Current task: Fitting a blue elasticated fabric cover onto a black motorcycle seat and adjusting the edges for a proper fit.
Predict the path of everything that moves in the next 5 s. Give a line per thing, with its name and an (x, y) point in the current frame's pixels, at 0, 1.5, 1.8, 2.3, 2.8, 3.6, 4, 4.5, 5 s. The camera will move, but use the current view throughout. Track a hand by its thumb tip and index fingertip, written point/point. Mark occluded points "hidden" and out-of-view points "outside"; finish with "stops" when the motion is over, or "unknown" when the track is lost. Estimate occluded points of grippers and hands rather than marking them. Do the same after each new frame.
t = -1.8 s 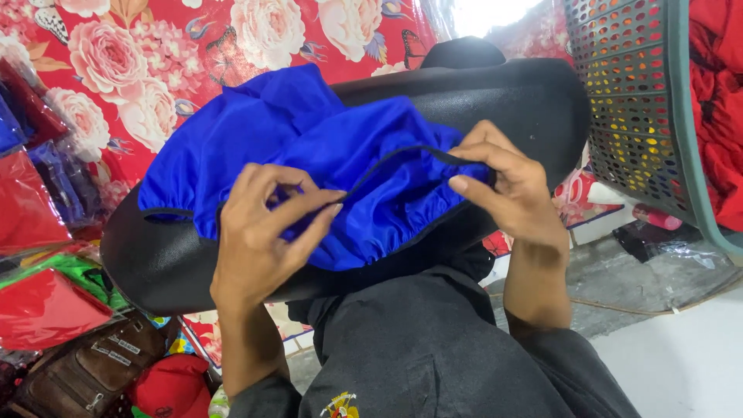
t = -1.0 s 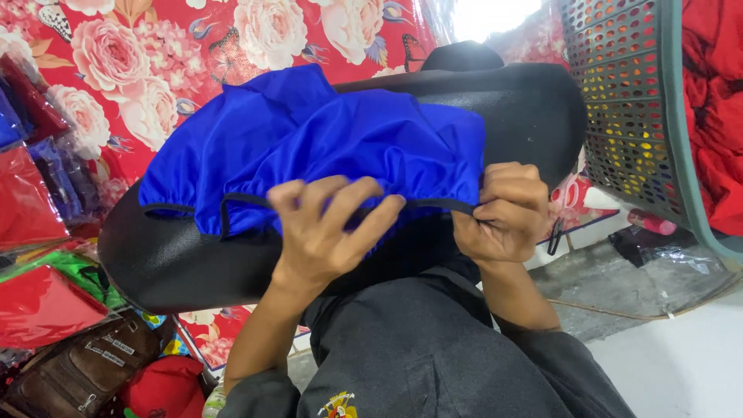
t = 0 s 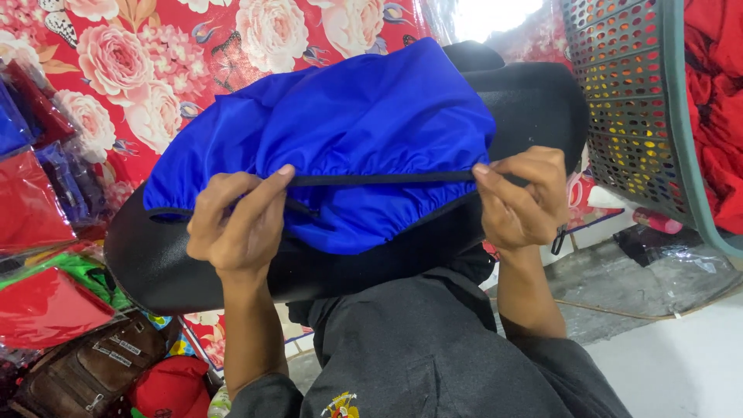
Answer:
blue elasticated seat cover: (331, 145) (320, 151) (322, 153) (308, 157) (287, 169) (409, 272) (403, 229) (410, 211) (413, 212)
left hand: (257, 155)/(291, 167) (319, 154)/(319, 178) (315, 173)/(321, 185) (384, 225)/(363, 191) (287, 184)/(281, 201) (341, 216)/(325, 233) (296, 184)/(305, 191) (278, 159)/(286, 168) (338, 164)/(346, 167)
right hand: (478, 160)/(474, 169) (452, 151)/(446, 170) (459, 168)/(468, 166) (456, 182)/(456, 195) (429, 204)/(422, 211) (499, 201)/(510, 204) (480, 175)/(477, 192) (492, 178)/(489, 188) (454, 163)/(452, 177)

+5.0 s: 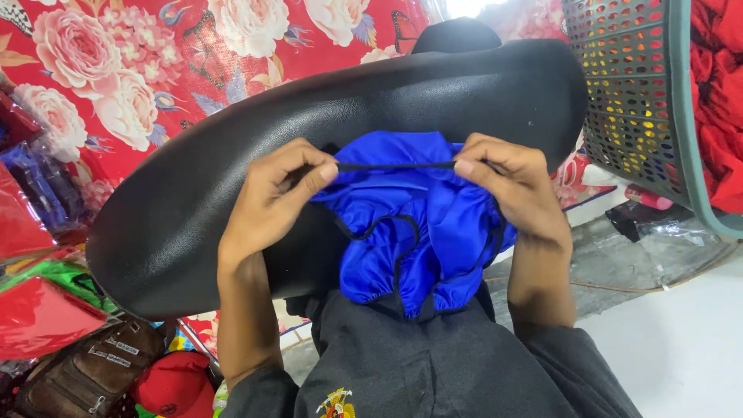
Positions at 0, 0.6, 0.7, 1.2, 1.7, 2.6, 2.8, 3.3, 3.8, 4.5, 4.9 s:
blue elasticated seat cover: (412, 215) (412, 214) (416, 211) (350, 205) (284, 232) (297, 234) (301, 219) (332, 202) (321, 197) (324, 208) (326, 208)
left hand: (331, 167)/(340, 170) (322, 147)/(329, 151) (341, 162)/(344, 152) (143, 188)/(133, 198) (79, 256)/(61, 259) (222, 196)/(234, 208) (229, 201)/(240, 216) (221, 203)/(239, 212) (283, 200)/(287, 197) (235, 166)/(241, 200) (236, 168)/(243, 195)
right hand: (454, 161)/(452, 176) (468, 141)/(469, 159) (458, 152)/(462, 157) (453, 140)/(444, 137) (338, 176)/(345, 166) (375, 214)/(353, 191) (397, 178)/(390, 187) (432, 165)/(433, 180) (371, 197)/(364, 165) (412, 155)/(396, 174) (409, 160)/(391, 171)

